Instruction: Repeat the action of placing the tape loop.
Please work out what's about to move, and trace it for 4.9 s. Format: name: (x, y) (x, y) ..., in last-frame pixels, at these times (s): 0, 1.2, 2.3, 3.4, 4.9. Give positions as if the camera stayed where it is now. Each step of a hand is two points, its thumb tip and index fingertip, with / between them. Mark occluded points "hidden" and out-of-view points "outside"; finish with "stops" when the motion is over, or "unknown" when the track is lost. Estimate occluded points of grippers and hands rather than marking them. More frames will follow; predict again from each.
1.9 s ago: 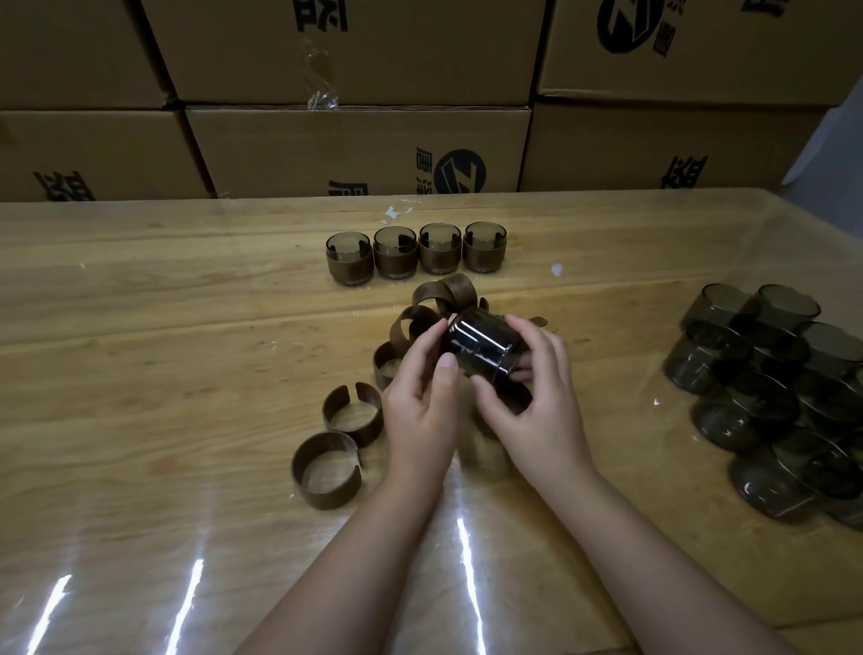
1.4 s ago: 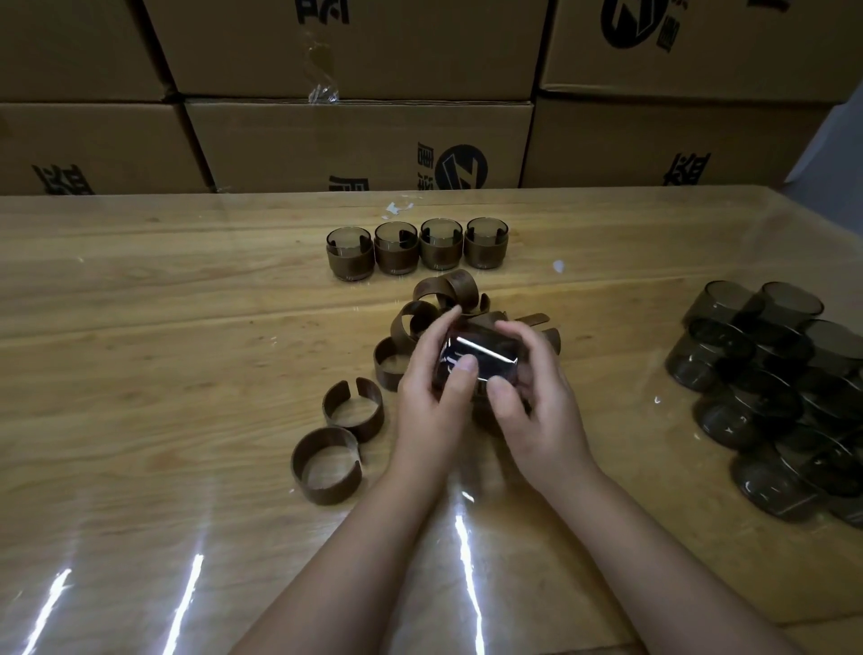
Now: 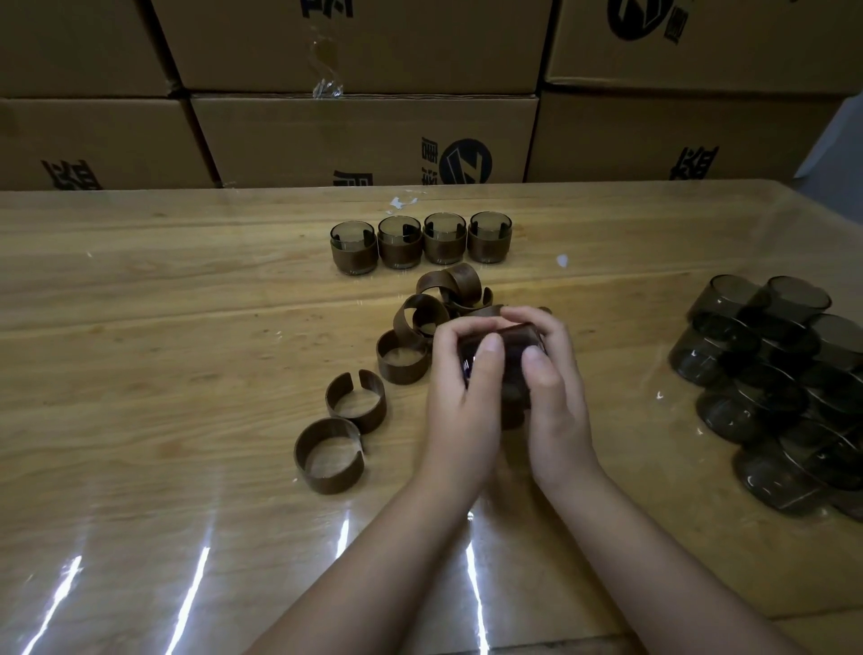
smoky glass cup: (500, 362) (499, 359) (475, 346) (489, 355) (476, 349)
brown split-ring band: (507, 408) hidden (530, 352) (500, 359) (476, 374)
left hand: (503, 334)/(504, 323) (539, 395)/(488, 312) (501, 362)/(470, 308) (507, 371)/(481, 318) (432, 322)/(482, 328)
right hand: (518, 347)/(496, 311) (529, 335)/(476, 332) (544, 333)/(536, 339) (532, 331)/(489, 320) (497, 341)/(476, 334)

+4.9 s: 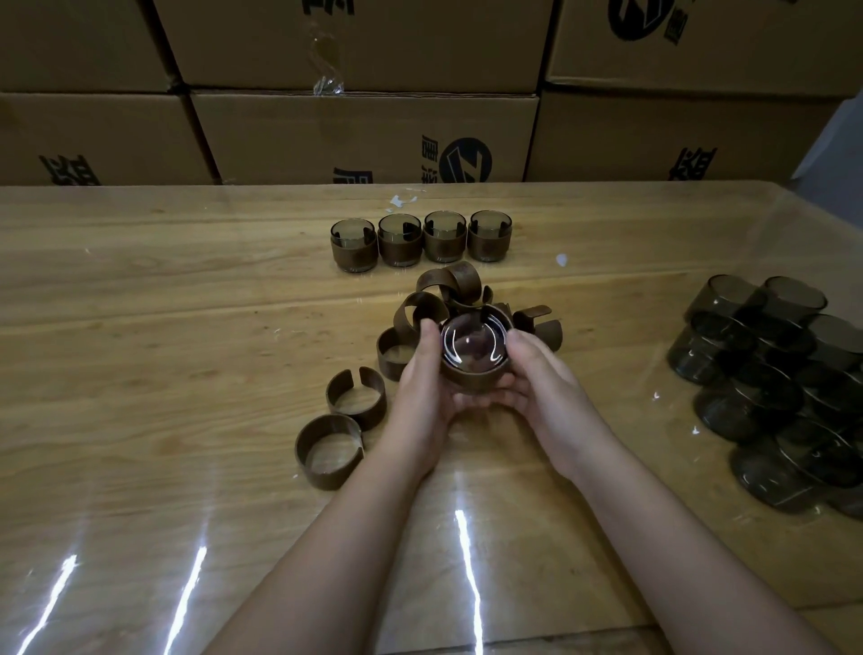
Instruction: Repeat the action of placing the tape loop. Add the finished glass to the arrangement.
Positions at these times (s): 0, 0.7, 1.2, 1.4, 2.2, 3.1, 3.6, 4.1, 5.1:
smoky glass cup: (476, 347) (482, 347) (472, 350) (495, 379) (502, 421) (502, 406) (531, 398) (387, 246) (362, 268)
brown split-ring band: (476, 371) (482, 371) (487, 348) (506, 364) (502, 425) (502, 400) (531, 390) (386, 244) (363, 277)
left hand: (433, 320)/(482, 326) (442, 323)/(490, 325) (442, 330)/(486, 329) (438, 337)/(485, 336) (480, 347)/(497, 398) (473, 341)/(499, 365) (540, 385)/(524, 353) (405, 241)/(367, 219) (372, 290)/(334, 255)
right hand: (498, 339)/(476, 332) (513, 340)/(491, 311) (498, 349)/(488, 300) (491, 352)/(502, 297) (532, 329)/(505, 339) (520, 334)/(501, 340) (550, 332)/(541, 338) (551, 335)/(534, 340) (529, 338)/(511, 349)

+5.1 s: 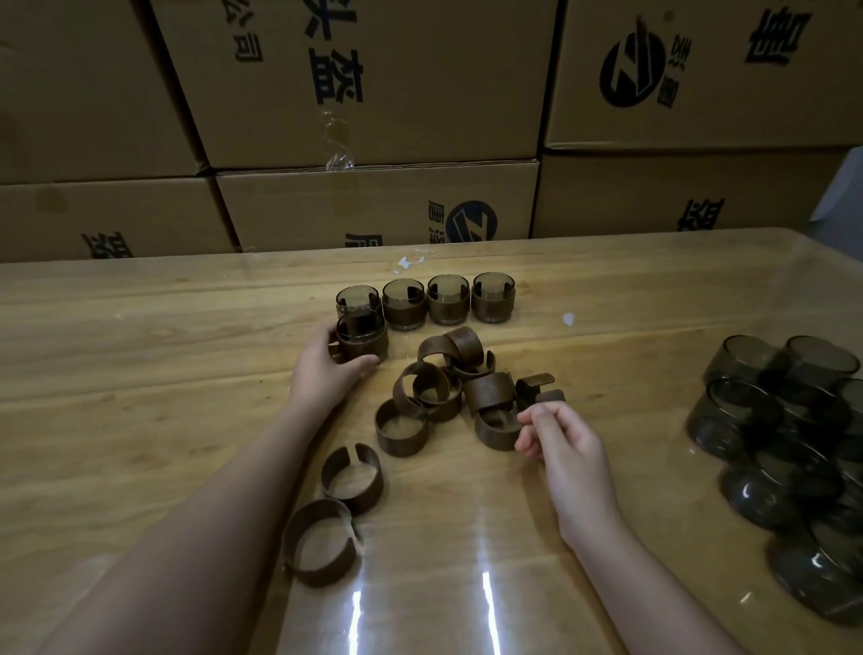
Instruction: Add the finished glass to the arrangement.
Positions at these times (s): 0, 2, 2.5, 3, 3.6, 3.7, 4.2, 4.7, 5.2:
smoky glass cup: (731, 416) (731, 416) (711, 409) (555, 363) (465, 415) (459, 419) (432, 416) (438, 411) (470, 424)
right hand: (532, 410)/(513, 423) (642, 376)/(704, 357) (666, 419)/(703, 426) (556, 397)/(554, 387) (488, 448)/(480, 442) (487, 450)/(480, 441) (477, 450)/(477, 385) (468, 451)/(474, 386) (495, 434)/(494, 374)

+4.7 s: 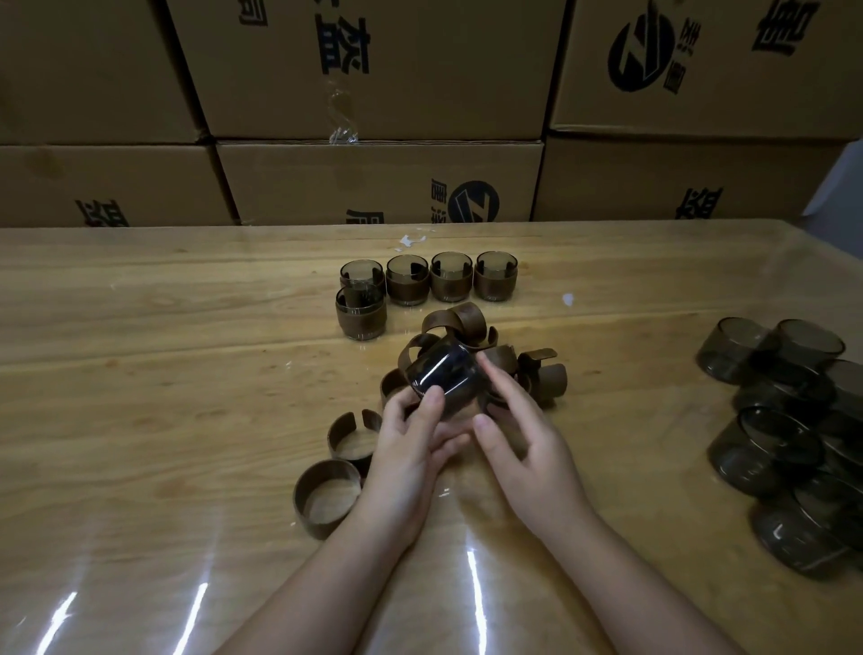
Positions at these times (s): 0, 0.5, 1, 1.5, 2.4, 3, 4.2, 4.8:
smoky glass cup: (446, 377) (478, 390) (451, 374) (474, 385) (474, 383) (469, 404) (489, 378) (481, 438)
left hand: (449, 389)/(440, 376) (473, 412)/(459, 378) (462, 400)/(437, 365) (483, 429)/(444, 361) (477, 425)/(442, 362) (485, 425)/(444, 364) (484, 431)/(450, 363) (501, 418)/(499, 397)
right hand: (475, 415)/(481, 354) (502, 399)/(501, 343) (494, 405)/(485, 354) (508, 396)/(499, 346) (510, 396)/(503, 344) (472, 420)/(492, 360) (492, 410)/(526, 352) (510, 404)/(466, 385)

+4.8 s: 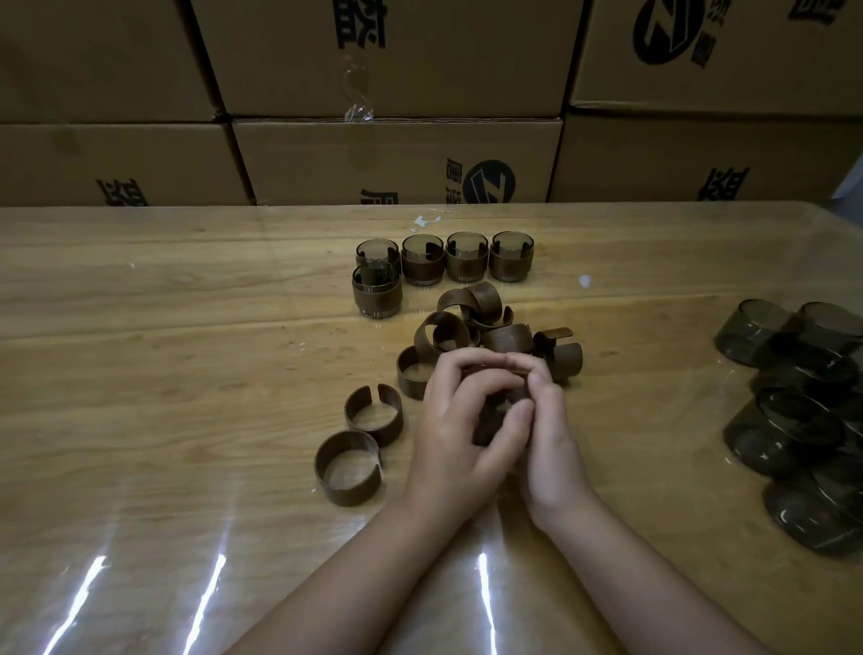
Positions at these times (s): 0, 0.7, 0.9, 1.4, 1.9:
smoky glass cup: (499, 409) (511, 401) (521, 402) (535, 405) (507, 394)
left hand: (518, 391)/(516, 371) (516, 352)/(535, 353) (501, 352)/(536, 352) (546, 387)/(550, 373) (499, 346)/(527, 345)
right hand: (527, 378)/(483, 360) (499, 401)/(508, 351) (508, 372)/(492, 362) (550, 357)/(521, 357) (495, 379)/(494, 338)

